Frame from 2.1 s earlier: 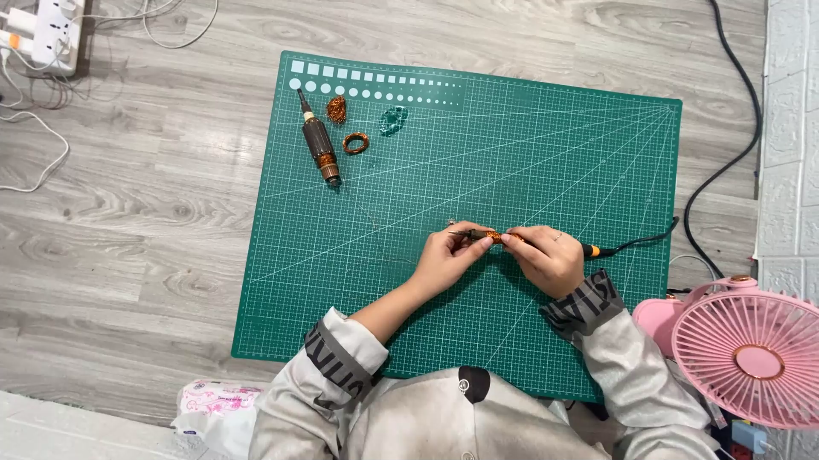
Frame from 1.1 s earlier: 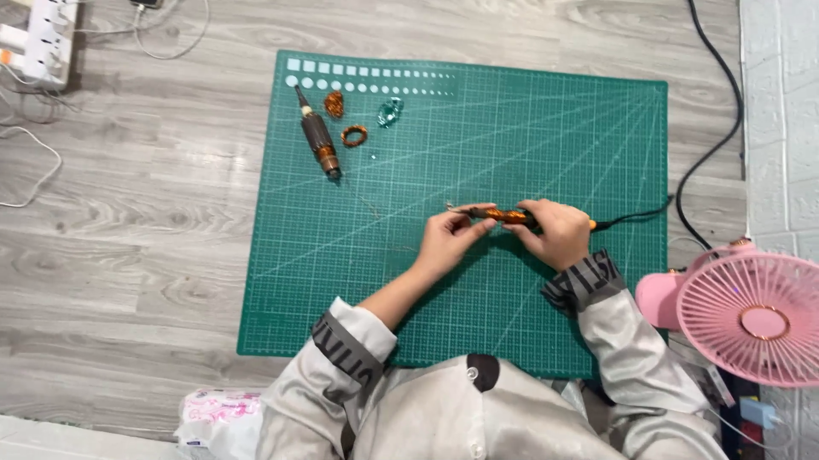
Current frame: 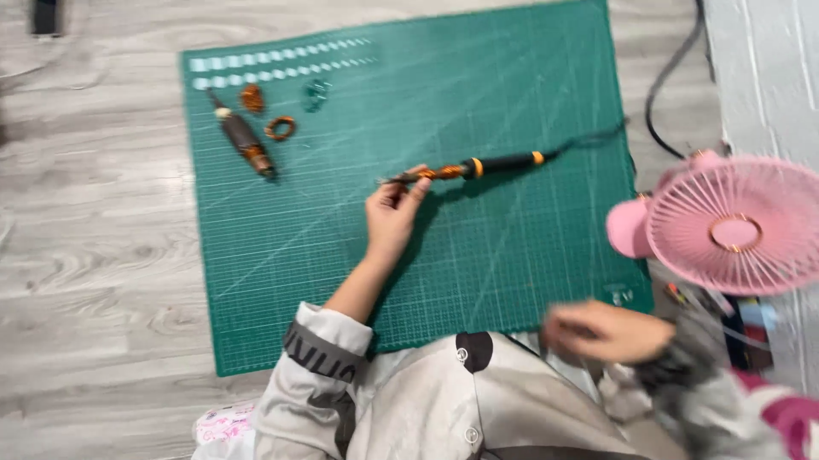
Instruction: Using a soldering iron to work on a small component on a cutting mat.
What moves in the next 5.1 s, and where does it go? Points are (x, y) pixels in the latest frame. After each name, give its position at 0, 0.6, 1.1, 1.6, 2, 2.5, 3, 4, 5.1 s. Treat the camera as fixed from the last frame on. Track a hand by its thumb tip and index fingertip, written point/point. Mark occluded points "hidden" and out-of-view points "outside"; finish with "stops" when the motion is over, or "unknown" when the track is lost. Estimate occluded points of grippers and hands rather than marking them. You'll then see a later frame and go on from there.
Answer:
black and orange soldering iron: (471, 169) (478, 164) (477, 166) (482, 163) (473, 172) (469, 186) (468, 184) (455, 191) (439, 180)
left hand: (430, 182)/(427, 174) (437, 182)/(432, 166) (435, 183)/(432, 168) (436, 184)/(432, 170) (430, 186)/(424, 177) (425, 184)/(416, 196) (417, 186)/(420, 168) (415, 188)/(404, 182) (392, 176)/(399, 185)
right hand: (564, 338)/(557, 343) (591, 328)/(597, 312) (801, 284)/outside (485, 222)/(481, 197) (466, 182)/(476, 156) (463, 198)/(472, 175) (463, 195)/(471, 173) (466, 196)/(470, 182) (509, 222)/(474, 187)

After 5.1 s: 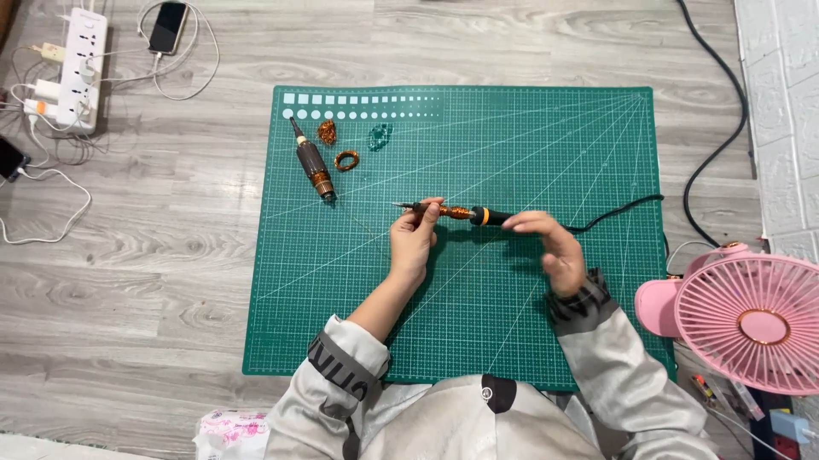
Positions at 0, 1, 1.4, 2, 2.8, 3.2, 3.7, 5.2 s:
black and orange soldering iron: (480, 216) (480, 209) (482, 211) (484, 219) (501, 279) (502, 280) (504, 283) (495, 253)
green cutting mat: (461, 226) (461, 226) (461, 226) (461, 226) (461, 226) (461, 226) (461, 226) (441, 232)
left hand: (436, 205)/(441, 215) (441, 201)/(444, 206) (444, 206)/(447, 211) (447, 223)/(450, 210) (486, 294)/(477, 280) (479, 292)/(477, 275) (470, 289)/(475, 281) (270, 211)/(243, 190)
right hand: (541, 264)/(511, 228) (503, 219)/(503, 205) (522, 286)/(518, 272) (573, 361)/(568, 333) (473, 290)/(461, 282) (479, 288)/(464, 288) (478, 291)/(462, 290) (463, 235)/(446, 226)

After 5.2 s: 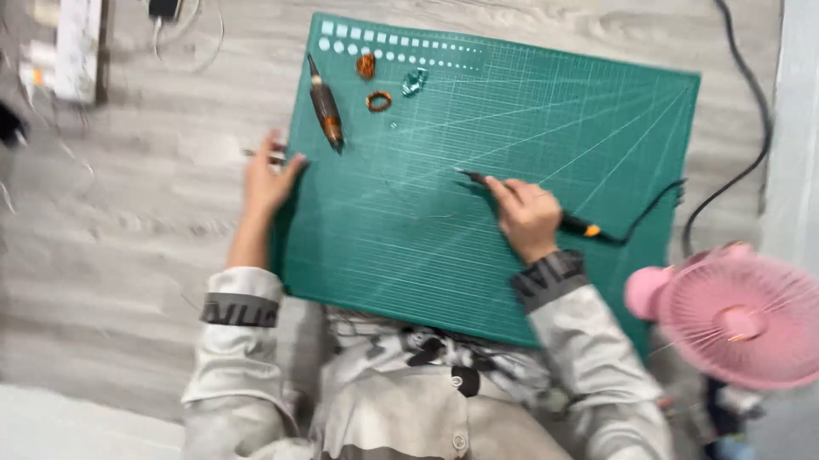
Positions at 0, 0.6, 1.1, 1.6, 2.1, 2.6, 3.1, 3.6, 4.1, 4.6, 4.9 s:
black and orange soldering iron: (534, 208) (519, 218) (529, 225) (527, 215) (513, 218) (511, 193) (510, 196) (515, 198) (507, 198) (486, 186) (487, 186)
motor armature with copper windings: (325, 107) (325, 107) (325, 107) (325, 107) (325, 107) (325, 107) (325, 107) (325, 107) (325, 107) (279, 150) (287, 146)
green cutting mat: (481, 185) (474, 198) (477, 262) (477, 262) (470, 203) (460, 171) (460, 171) (470, 170) (439, 166) stops
left hand: (300, 162)/(276, 137) (285, 245)/(266, 246) (217, 354)/(198, 351) (194, 440)/(189, 433) (290, 222)/(277, 219) (289, 256)/(285, 255) (253, 262)/(257, 251) (303, 158)/(286, 129) (243, 132)/(240, 122) (299, 169)/(285, 141) (308, 161)/(292, 135)
right hand: (502, 190)/(487, 179) (489, 206)/(476, 197) (498, 214)/(489, 205) (488, 205)/(481, 196) (478, 209)/(472, 199) (477, 189)/(470, 182) (480, 192)/(471, 183) (482, 197)/(475, 188) (485, 200)/(471, 188) (473, 184)/(459, 179) (476, 184)/(462, 180)

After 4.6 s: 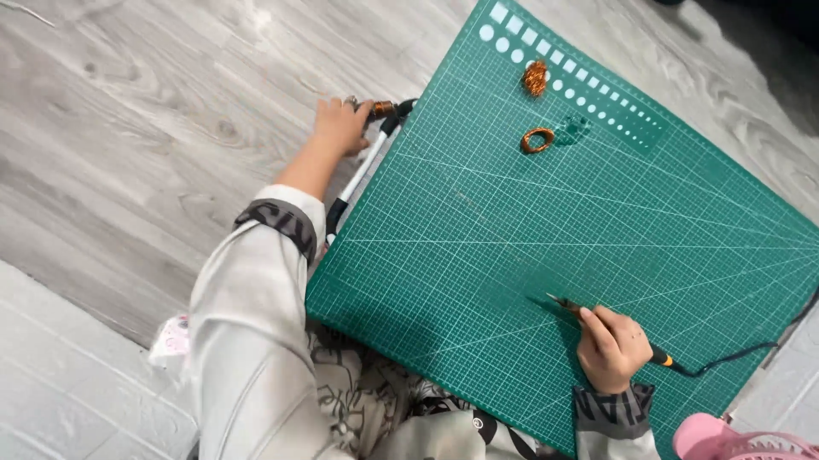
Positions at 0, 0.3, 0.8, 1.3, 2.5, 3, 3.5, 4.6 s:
black and orange soldering iron: (612, 332) (609, 329) (618, 334) (656, 350) (657, 359) stops
motor armature with copper windings: (357, 112) (368, 113) (329, 105) (454, 136) (476, 247) (476, 247) (483, 313) (449, 159)
left hand: (363, 142)/(364, 100) (376, 137)/(378, 100) (329, 119)/(328, 80) (419, 155)/(469, 113) unknown
right hand: (588, 312)/(585, 307) (587, 309)/(582, 304) (590, 312)/(588, 308) (627, 328)/(636, 326) (624, 331)/(625, 325) (626, 334)/(627, 326) (624, 331)/(628, 327) (629, 332)/(638, 337)

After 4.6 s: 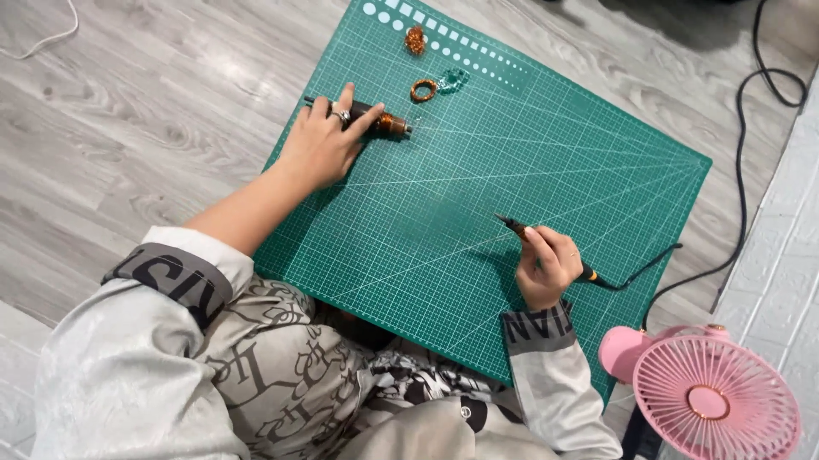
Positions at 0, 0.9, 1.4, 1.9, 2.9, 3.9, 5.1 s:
black and orange soldering iron: (548, 250) (541, 245) (537, 240) (536, 240) (533, 243) (531, 239) (513, 249)
motor armature with copper windings: (360, 116) (385, 80) (357, 51) (357, 51) (420, 82) (436, 111) (436, 111)
left hand: (358, 139)/(380, 104) (374, 119)/(411, 66) (552, 196)/(579, 149) (476, 165)/(466, 165) (420, 108)/(435, 58) (477, 217)/(481, 210) (462, 229)/(463, 232)
right hand: (527, 234)/(526, 228) (515, 232)/(510, 226) (505, 241)/(509, 219) (511, 223)/(506, 213) (504, 229)/(501, 218) (507, 224)/(504, 214) (484, 243)/(479, 234)

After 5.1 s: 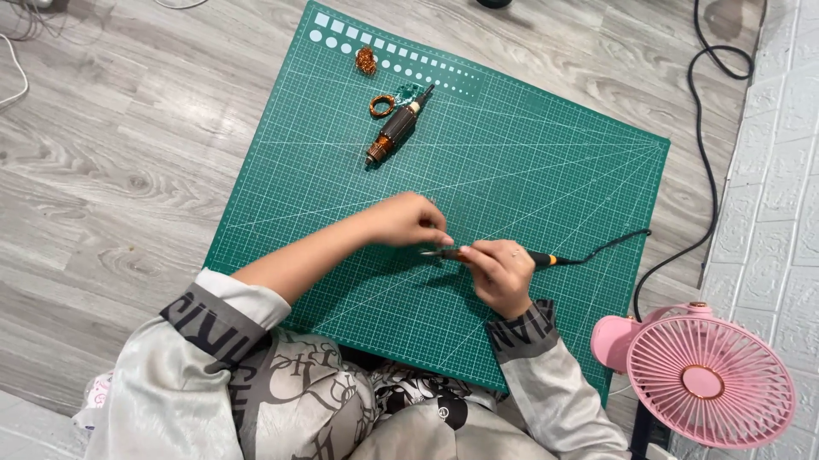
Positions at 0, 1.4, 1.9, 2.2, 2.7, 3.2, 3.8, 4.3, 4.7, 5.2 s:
black and orange soldering iron: (495, 257) (508, 251) (505, 250) (501, 251) (500, 258) (493, 263) (503, 261) (501, 264) (512, 260) (504, 254)
left hand: (443, 239)/(444, 242) (456, 251)/(458, 254) (454, 250)/(456, 245) (444, 243)/(453, 237) (445, 248)/(455, 239) (445, 250)/(445, 252) (445, 260)/(452, 252) (452, 278)/(459, 271) (449, 266)/(456, 257) (459, 273)/(465, 268)
right hand: (465, 253)/(460, 245) (476, 239)/(473, 225) (474, 240)/(470, 227) (472, 242)/(463, 232) (453, 254)/(464, 236) (446, 264)/(458, 256) (448, 256)/(462, 246) (455, 260)/(450, 240) (465, 252)/(473, 236) (456, 245)/(459, 227)

